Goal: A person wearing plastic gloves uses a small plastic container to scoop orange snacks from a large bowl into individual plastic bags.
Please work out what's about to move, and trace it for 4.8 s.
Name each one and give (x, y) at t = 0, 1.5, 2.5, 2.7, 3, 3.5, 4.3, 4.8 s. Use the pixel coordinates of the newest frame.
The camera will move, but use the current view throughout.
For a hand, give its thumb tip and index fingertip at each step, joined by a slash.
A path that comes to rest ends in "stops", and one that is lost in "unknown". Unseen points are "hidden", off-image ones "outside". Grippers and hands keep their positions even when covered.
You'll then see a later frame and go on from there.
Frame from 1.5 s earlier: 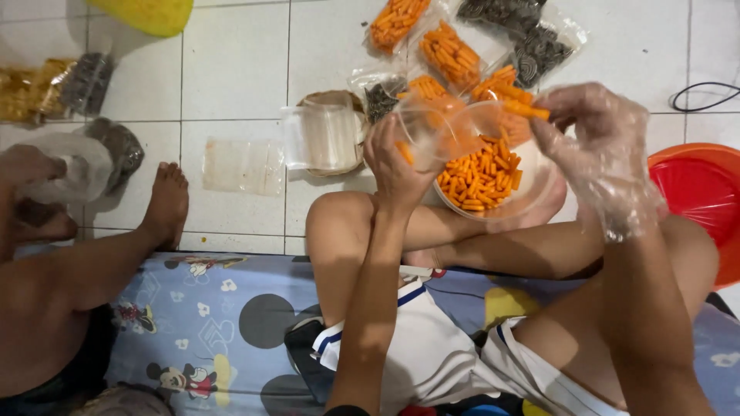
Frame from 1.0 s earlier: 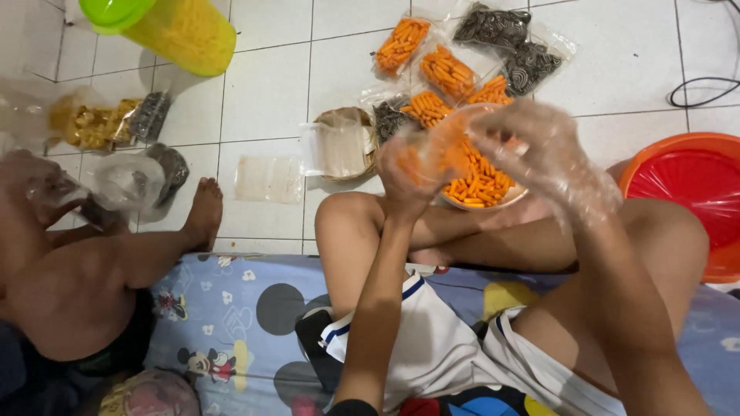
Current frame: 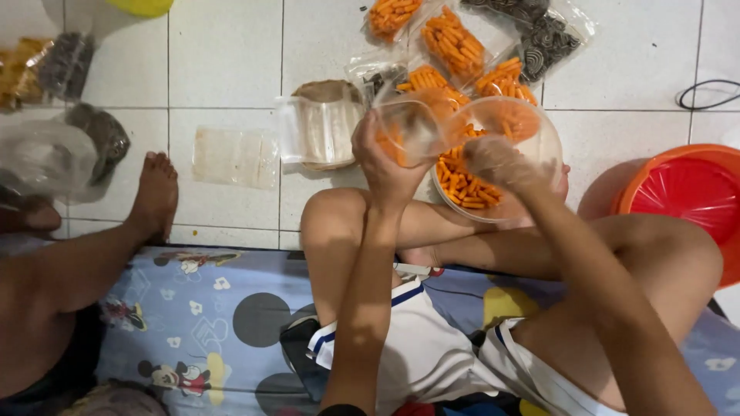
clear plastic bag of orange snack sticks: (407, 131) (364, 134) (440, 134) (457, 153) (427, 157) (377, 158) (396, 131) (458, 169)
left hand: (439, 147)/(371, 114) (412, 135)/(322, 134) (452, 154)/(394, 123) (464, 177)/(418, 136) (455, 175)/(386, 145) (423, 146)/(335, 138) (429, 150)/(367, 116) (482, 196)/(433, 150)
right hand: (465, 165)/(468, 160) (511, 173)/(512, 170) (521, 171)/(528, 170) (517, 171)/(518, 172) (558, 146)/(559, 140) (470, 185)/(470, 179) (510, 164)/(507, 157) (498, 195)/(493, 190)

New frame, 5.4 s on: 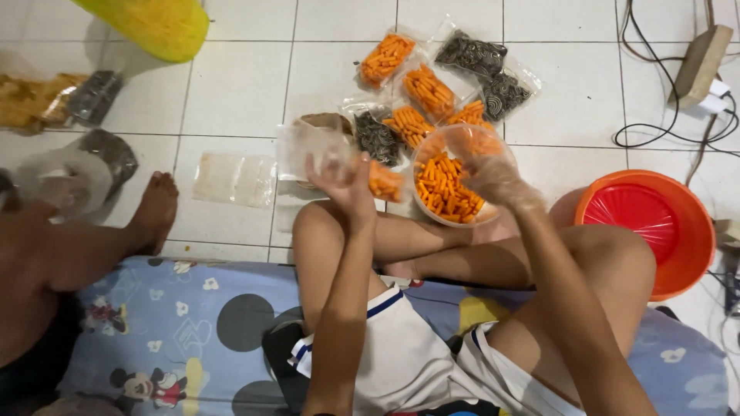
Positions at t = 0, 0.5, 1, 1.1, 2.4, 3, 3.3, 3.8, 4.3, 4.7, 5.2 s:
clear plastic bag of orange snack sticks: (353, 169) (367, 136) (432, 148) (436, 158) (368, 136) (384, 125) (413, 137) (391, 158) (350, 155) (368, 133) (400, 128)
orange snack stick: hidden hidden (497, 128) (475, 140) hidden hidden hidden hidden hidden hidden hidden
left hand: (377, 160)/(311, 153) (399, 158)/(337, 135) (437, 170)/(393, 131) (446, 181)/(405, 138) (405, 151)/(338, 134) (407, 150)/(353, 119) (422, 157)/(378, 128) (422, 164)/(371, 141) (388, 154)/(319, 146) (399, 153)/(340, 130) (418, 149)/(365, 122)
right hand: (458, 183)/(462, 172) (453, 164)/(459, 172) (497, 130)/(498, 126) (476, 145)/(481, 143) (451, 192)/(457, 175) (456, 164)/(456, 160) (480, 129)/(482, 122) (501, 150)/(496, 140) (458, 194)/(456, 182) (425, 170)/(434, 168) (463, 116)/(469, 103)

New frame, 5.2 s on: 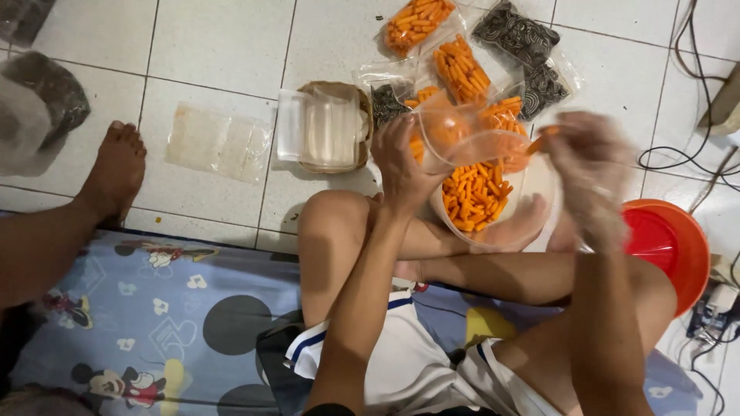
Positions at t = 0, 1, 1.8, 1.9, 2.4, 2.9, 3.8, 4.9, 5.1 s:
clear plastic bag of orange snack sticks: (449, 133) (372, 168) (442, 131) (449, 135) (453, 166) (386, 159) (441, 131) (401, 157) (393, 162)
left hand: (462, 158)/(410, 121) (401, 148)/(312, 144) (458, 154)/(410, 115) (465, 157)/(415, 120) (467, 185)/(416, 147) (430, 159)/(351, 138) (460, 158)/(401, 116) (443, 167)/(358, 147) (435, 163)/(347, 147)
right hand: (538, 140)/(550, 126) (503, 207)/(501, 194) (489, 171)/(493, 160) (534, 160)/(532, 148) (544, 183)/(543, 176) (507, 211)/(509, 201) (501, 206)/(502, 212) (515, 194)/(515, 180) (474, 207)/(471, 192)

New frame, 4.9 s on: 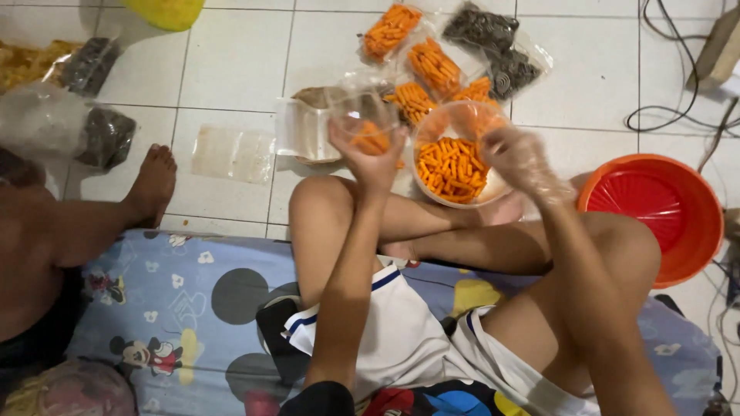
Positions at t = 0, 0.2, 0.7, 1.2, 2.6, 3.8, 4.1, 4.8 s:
clear plastic bag of orange snack sticks: (364, 125) (354, 126) (416, 121) (404, 115) (412, 113) (355, 110) (408, 110) (450, 136)
left hand: (403, 130)/(325, 119) (393, 125)/(313, 117) (435, 144)/(380, 107) (430, 137)/(373, 101) (433, 135)/(388, 97) (401, 120)/(321, 100) (426, 141)/(372, 96) (461, 161)/(428, 113)
right hand: (480, 152)/(480, 140) (462, 184)/(459, 172) (457, 164)/(450, 146) (403, 108)/(412, 97) (484, 134)/(474, 127) (459, 174)/(462, 165) (490, 175)/(494, 169) (481, 137)/(485, 121)

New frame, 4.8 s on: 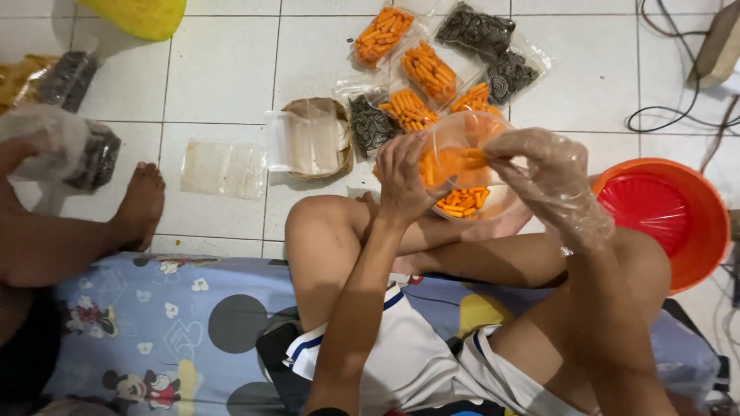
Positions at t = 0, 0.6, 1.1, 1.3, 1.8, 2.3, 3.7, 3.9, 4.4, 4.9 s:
clear plastic bag of orange snack sticks: (449, 157) (360, 135) (349, 123) (364, 120) (396, 128) (424, 144) (374, 122) (388, 125) (435, 160) (348, 150)
left hand: (461, 182)/(425, 134) (397, 146)/(316, 128) (396, 131)/(319, 117) (403, 138)/(331, 114) (421, 155)/(359, 115) (438, 168)/(387, 128) (407, 148)/(341, 114) (414, 152)/(355, 114) (452, 186)/(409, 137) (381, 141)/(314, 139)
right hand: (483, 162)/(487, 147) (489, 146)/(488, 134) (479, 183)/(478, 186) (481, 194)/(479, 190) (471, 188)/(466, 185) (475, 134)/(474, 136) (452, 184)/(454, 180) (463, 168)/(462, 163) (457, 163)/(454, 154) (467, 177)/(469, 163)

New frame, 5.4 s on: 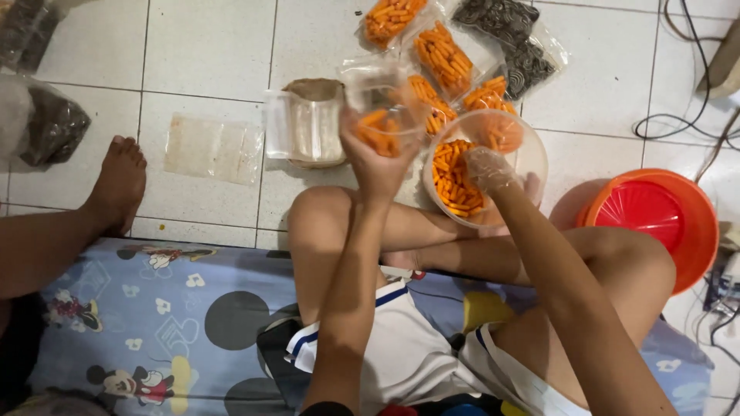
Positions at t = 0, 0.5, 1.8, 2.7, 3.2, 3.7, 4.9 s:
clear plastic bag of orange snack sticks: (382, 116) (428, 121) (384, 115) (441, 156) (391, 159) (366, 150) (390, 116)
left hand: (427, 132)/(348, 103) (452, 157)/(386, 109) (424, 134)/(347, 103) (467, 187)/(416, 135) (425, 155)/(354, 141) (359, 126)/(313, 136) (425, 145)/(348, 100)
right hand: (469, 169)/(466, 166) (520, 97)/(515, 99) (456, 161)/(460, 154) (471, 170)/(468, 166) (530, 143)/(526, 130) (494, 176)/(498, 150) (454, 147)/(463, 151)

